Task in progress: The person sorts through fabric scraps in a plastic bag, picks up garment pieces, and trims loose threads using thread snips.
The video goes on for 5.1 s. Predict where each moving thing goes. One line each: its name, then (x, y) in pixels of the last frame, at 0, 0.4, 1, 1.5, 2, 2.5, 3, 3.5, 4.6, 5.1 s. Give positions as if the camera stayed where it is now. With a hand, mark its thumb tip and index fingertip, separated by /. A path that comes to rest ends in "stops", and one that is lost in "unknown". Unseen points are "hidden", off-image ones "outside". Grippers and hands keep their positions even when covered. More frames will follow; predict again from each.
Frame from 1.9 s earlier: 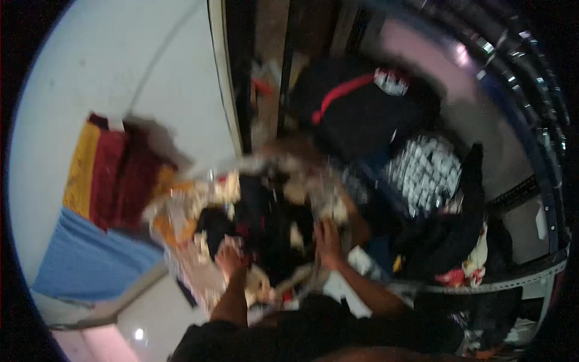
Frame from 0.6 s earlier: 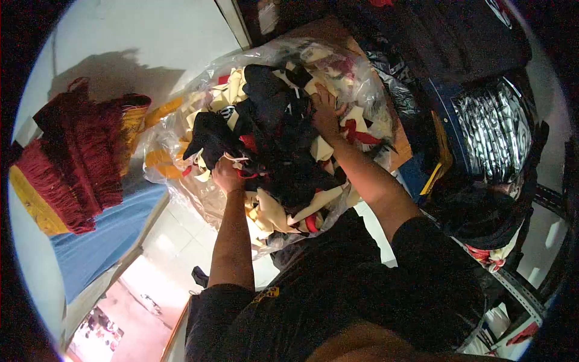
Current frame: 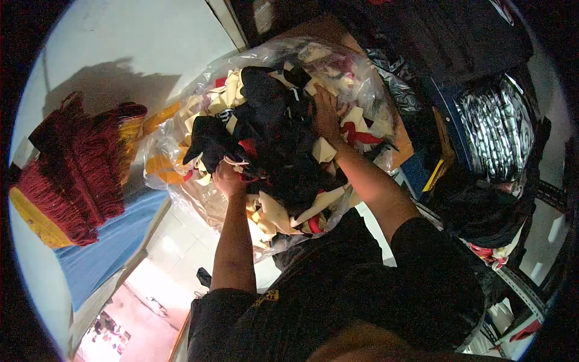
dark red thread snips: hidden hidden hidden hidden hidden (381, 271) (353, 241) (403, 241) hidden hidden
left hand: (237, 163)/(232, 163) (234, 163)/(232, 161) (231, 161)/(228, 159) (232, 165)/(231, 161) (232, 165)/(230, 159) (232, 165)/(229, 159) (243, 174)/(232, 161) (257, 220)/(235, 203) (255, 205)/(229, 192) (253, 204)/(233, 191)
right hand: (312, 104)/(315, 97) (311, 105)/(315, 92) (319, 102)/(318, 87) (314, 103)/(317, 93) (327, 121)/(334, 112) (377, 273)/(378, 273) (351, 245)/(348, 246) (402, 248)/(396, 244) (524, 160)/(526, 165) (523, 159)/(525, 163)

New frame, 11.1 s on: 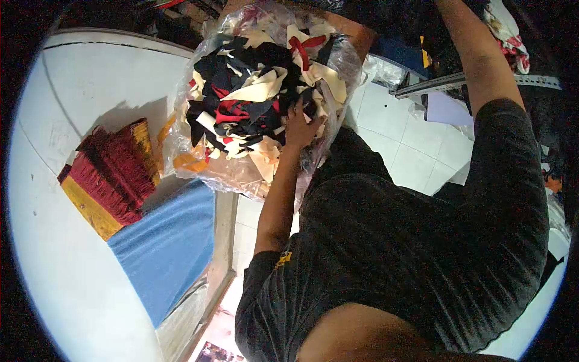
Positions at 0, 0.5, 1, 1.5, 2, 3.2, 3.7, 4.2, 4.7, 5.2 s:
black fabric piece: (291, 98) (273, 107) (242, 123) (239, 137) (236, 142) (250, 132) (241, 138) (233, 144) (244, 142) (263, 124)

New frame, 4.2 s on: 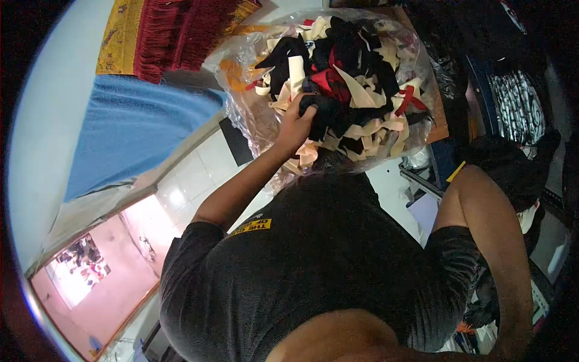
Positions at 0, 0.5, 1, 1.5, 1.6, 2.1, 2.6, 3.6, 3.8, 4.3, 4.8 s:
dark red thread snips: hidden hidden hidden hidden (430, 136) (430, 120) (420, 119) (417, 117) (403, 132) (413, 112) (424, 114)
black fabric piece: (321, 113) (327, 120) (356, 125) (370, 128) (381, 132) (398, 140) (376, 138) (376, 135) (369, 134) (374, 125) (379, 125)
left hand: (313, 105)/(313, 97) (319, 113)/(320, 107) (349, 117)/(350, 112) (358, 136)/(362, 115) (366, 143)/(375, 118) (387, 152)/(399, 123) (365, 130)/(361, 130) (347, 113)/(350, 119) (343, 106)/(349, 106) (347, 119)/(334, 94) (373, 128)/(375, 118)

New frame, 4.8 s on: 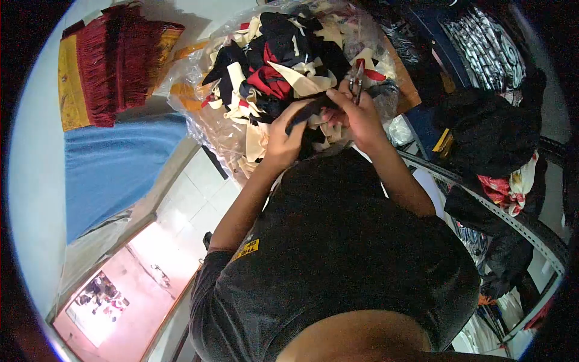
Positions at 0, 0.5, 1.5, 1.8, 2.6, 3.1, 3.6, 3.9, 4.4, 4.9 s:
dark red thread snips: (357, 82) (343, 84) (342, 108) (347, 108) (362, 118) (360, 122) (335, 126) (304, 135) (255, 129) (246, 126)
black fabric piece: (309, 110) (302, 110) (315, 118) (317, 118) (328, 137) (331, 140) (323, 152) (296, 155) (237, 144) (229, 147)
left hand: (305, 115)/(308, 104) (299, 109)/(303, 107) (311, 116)/(312, 114) (312, 118)/(312, 114) (321, 125)/(323, 122) (330, 129)/(329, 125) (322, 142)/(322, 136) (291, 149)/(293, 138) (231, 140)/(237, 128) (216, 136)/(225, 127)
right hand: (333, 92)/(341, 98) (343, 89)/(345, 104) (345, 118)/(341, 121) (348, 119)/(344, 120) (357, 126)/(356, 121) (356, 129)/(356, 121) (336, 135)/(337, 125) (305, 147)/(308, 135) (260, 126)/(257, 138) (241, 143)/(236, 136)

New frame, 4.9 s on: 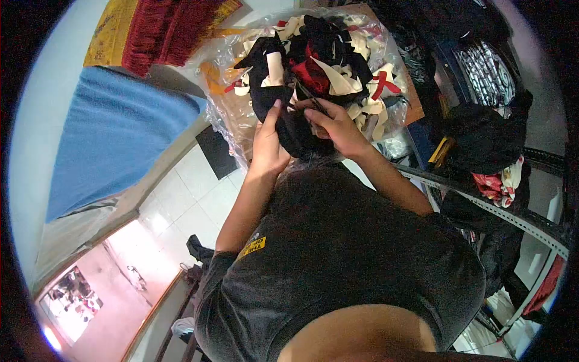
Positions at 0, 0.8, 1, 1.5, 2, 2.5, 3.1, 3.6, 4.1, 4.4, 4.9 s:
dark red thread snips: (313, 100) (335, 91) (328, 98) (334, 94) (323, 98) (319, 113) (317, 120) (322, 112) (330, 110) (320, 115) (310, 120)
black fabric piece: (289, 118) (299, 107) (294, 111) (291, 104) (283, 104) (287, 107) (293, 106) (291, 107) (297, 110) (293, 111) (286, 112)
left hand: (277, 104)/(286, 99) (303, 111)/(302, 103) (291, 109)/(293, 105) (296, 107)/(297, 97) (285, 104)/(285, 97) (289, 106)/(292, 100) (292, 110)/(298, 111) (294, 110)/(295, 107) (300, 110)/(300, 107) (290, 112)/(293, 107) (273, 108)/(287, 102)
right hand: (307, 113)/(298, 109) (320, 100)/(320, 99) (314, 113)/(317, 105) (324, 102)/(322, 101) (327, 106)/(319, 117) (326, 108)/(315, 125) (317, 125)/(318, 122) (321, 123)/(323, 111) (328, 114)/(331, 103) (320, 123)/(324, 112) (310, 129)/(315, 120)

